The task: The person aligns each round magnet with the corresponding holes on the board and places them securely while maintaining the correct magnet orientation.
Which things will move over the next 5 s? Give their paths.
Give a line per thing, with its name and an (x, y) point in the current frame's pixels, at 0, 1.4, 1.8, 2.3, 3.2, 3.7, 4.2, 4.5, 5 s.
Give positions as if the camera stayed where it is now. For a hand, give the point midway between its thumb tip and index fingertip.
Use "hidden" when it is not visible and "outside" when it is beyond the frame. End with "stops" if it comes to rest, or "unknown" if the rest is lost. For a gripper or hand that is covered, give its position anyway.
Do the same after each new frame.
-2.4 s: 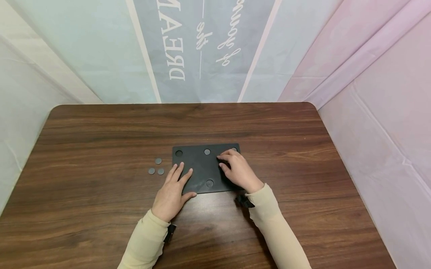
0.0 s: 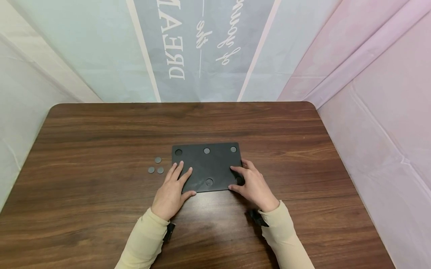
left hand: (196, 182) (185, 179) (172, 173) (167, 174) (164, 172) (164, 173) (165, 176) (166, 176) (170, 177)

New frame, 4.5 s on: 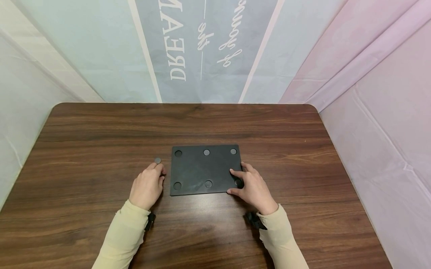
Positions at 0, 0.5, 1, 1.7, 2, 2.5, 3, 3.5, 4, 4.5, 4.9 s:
left hand: (166, 178) (169, 178) (173, 173) (176, 163) (177, 159) (178, 156) stops

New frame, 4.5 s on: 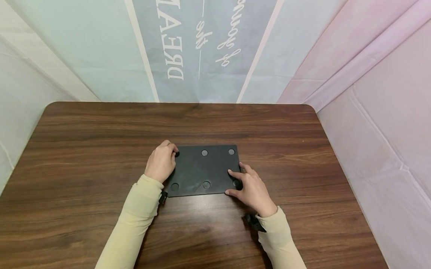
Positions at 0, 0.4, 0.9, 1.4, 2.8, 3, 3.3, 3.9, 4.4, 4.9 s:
left hand: (178, 153) (177, 153) (178, 154) (177, 154) (159, 163) stops

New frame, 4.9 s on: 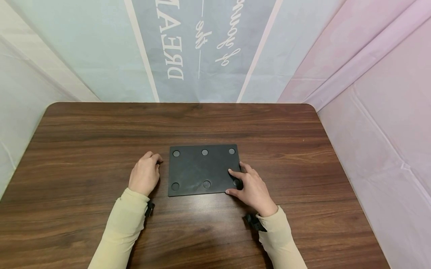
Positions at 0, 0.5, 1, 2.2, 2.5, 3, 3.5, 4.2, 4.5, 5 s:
left hand: (161, 164) (162, 165) (166, 168) (175, 175) (177, 179) (178, 183) (179, 186) (178, 187) stops

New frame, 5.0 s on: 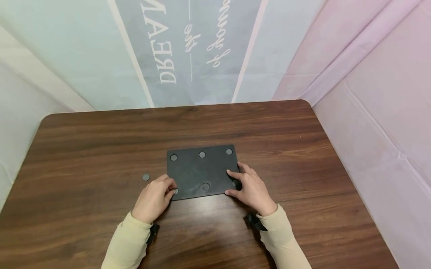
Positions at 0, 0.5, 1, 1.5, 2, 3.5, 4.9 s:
left hand: (178, 194) (170, 191) (164, 189) (155, 179) (153, 179) (151, 180) (156, 183)

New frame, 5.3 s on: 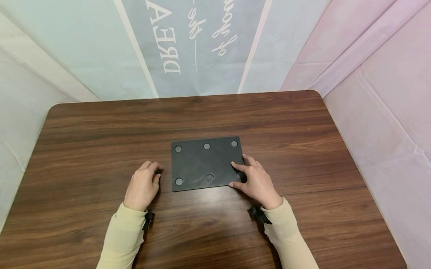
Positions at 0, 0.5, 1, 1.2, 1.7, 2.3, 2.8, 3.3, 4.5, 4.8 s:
left hand: (161, 173) (164, 173) (169, 173) (171, 173) (176, 174) (180, 174) (185, 174) (190, 174) (204, 175) (206, 176)

